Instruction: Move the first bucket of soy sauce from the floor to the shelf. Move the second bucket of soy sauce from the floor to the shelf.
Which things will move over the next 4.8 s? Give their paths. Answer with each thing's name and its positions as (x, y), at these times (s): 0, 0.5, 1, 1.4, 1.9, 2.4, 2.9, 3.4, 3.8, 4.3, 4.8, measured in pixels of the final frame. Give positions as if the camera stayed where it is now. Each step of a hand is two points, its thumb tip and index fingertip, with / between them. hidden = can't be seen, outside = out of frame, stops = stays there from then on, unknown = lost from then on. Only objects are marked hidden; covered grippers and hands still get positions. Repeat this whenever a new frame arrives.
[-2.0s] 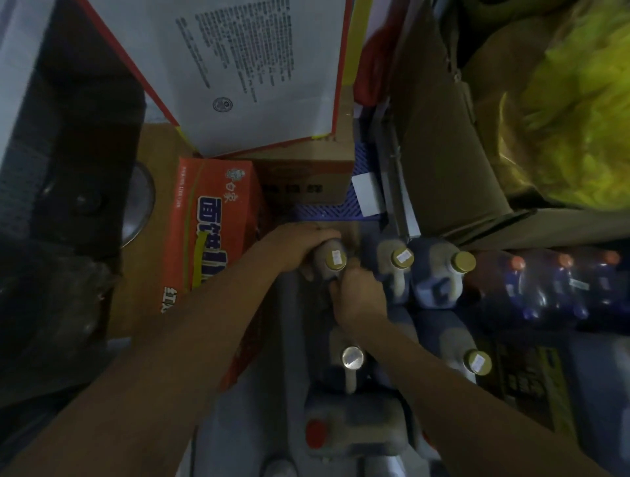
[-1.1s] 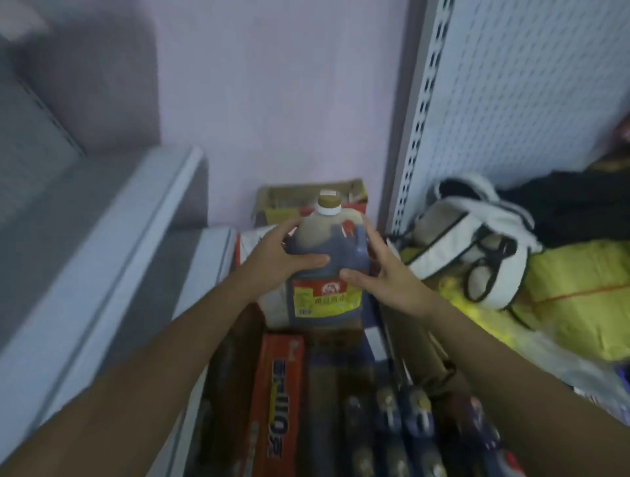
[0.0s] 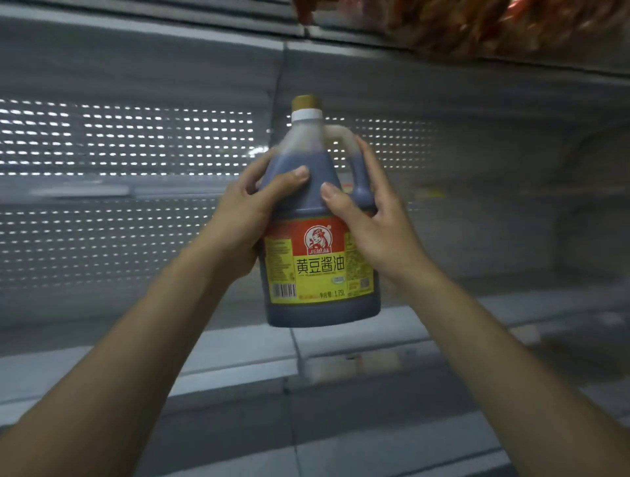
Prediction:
soy sauce jug with gold cap: (318, 226) outside outside outside outside outside outside stops
left hand: (308, 177)/(303, 156) outside outside outside outside outside outside outside outside outside outside
right hand: (326, 189)/(353, 136) outside outside outside outside outside outside outside outside outside outside

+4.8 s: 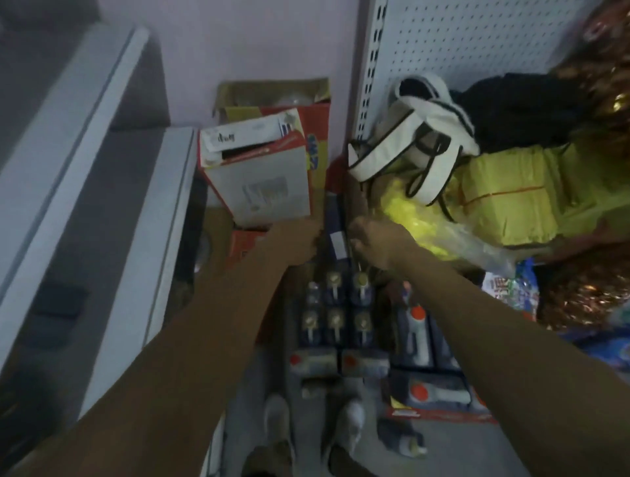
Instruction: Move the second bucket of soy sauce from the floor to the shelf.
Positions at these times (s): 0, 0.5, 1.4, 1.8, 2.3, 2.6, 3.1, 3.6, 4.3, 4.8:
soy sauce jug with gold cap: (335, 289) (332, 283) (320, 243) (294, 63) hidden hidden hidden hidden hidden hidden
left hand: (313, 243)/(310, 236) (328, 271)/(338, 259) (315, 250)/(315, 227) (286, 52)/(280, 24) unknown
right hand: (354, 239)/(356, 232) (332, 294)/(344, 282) (333, 236)/(332, 232) (303, 48)/(331, 5) unknown

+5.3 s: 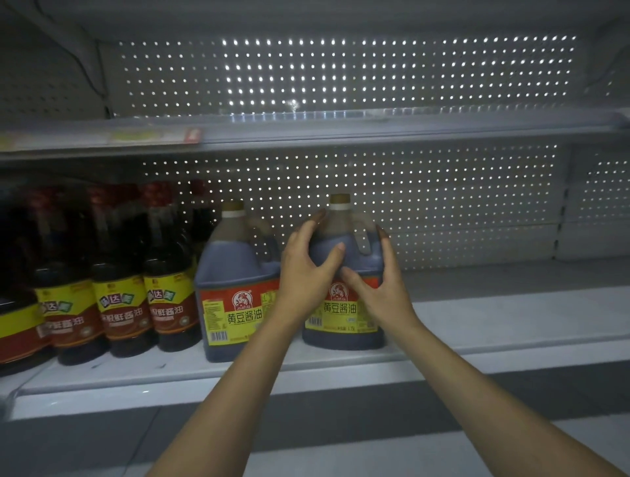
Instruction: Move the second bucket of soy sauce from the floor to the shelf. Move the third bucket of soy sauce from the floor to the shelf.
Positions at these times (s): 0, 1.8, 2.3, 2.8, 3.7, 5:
soy sauce jug with gold cap: outside outside outside outside outside (626, 255)
left hand: (342, 244)/(325, 216) outside outside outside outside outside/(604, 176)

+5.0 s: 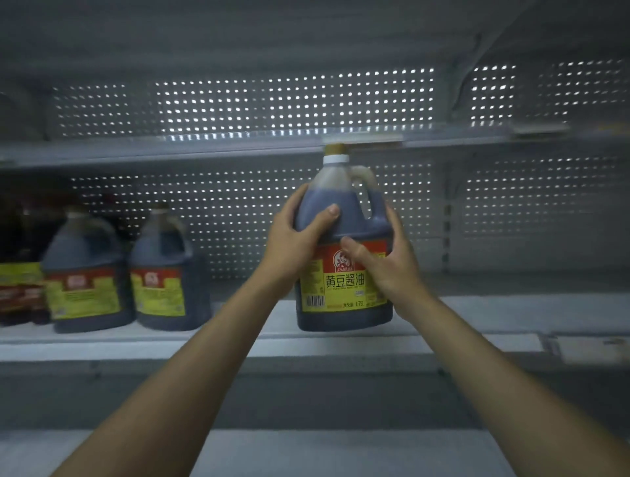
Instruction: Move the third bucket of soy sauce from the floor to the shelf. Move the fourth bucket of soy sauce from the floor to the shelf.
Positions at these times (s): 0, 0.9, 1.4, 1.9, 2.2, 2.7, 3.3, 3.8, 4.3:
soy sauce jug with gold cap: (343, 251) (258, 275) (258, 277) (243, 275) stops
left hand: (337, 209)/(317, 185) (243, 233)/(237, 227) (232, 251)/(223, 225) (529, 334)/(543, 316) outside outside outside outside outside
right hand: (343, 243)/(366, 204) (247, 268)/(258, 249) (246, 265)/(266, 231) (610, 354)/(612, 334) outside unknown

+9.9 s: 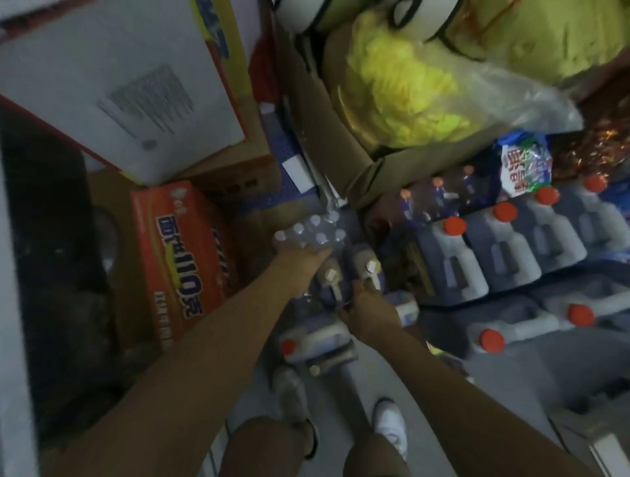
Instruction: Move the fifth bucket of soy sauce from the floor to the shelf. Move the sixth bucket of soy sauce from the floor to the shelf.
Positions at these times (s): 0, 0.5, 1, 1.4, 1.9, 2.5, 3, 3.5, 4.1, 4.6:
soy sauce jug with gold cap: (332, 280) (322, 279) (252, 203) hidden hidden hidden hidden hidden hidden hidden
left hand: (311, 279)/(328, 244) (313, 292)/(327, 260) (253, 215)/(238, 175) unknown
right hand: (338, 307)/(353, 287) (334, 291)/(341, 271) (262, 234)/(287, 161) unknown

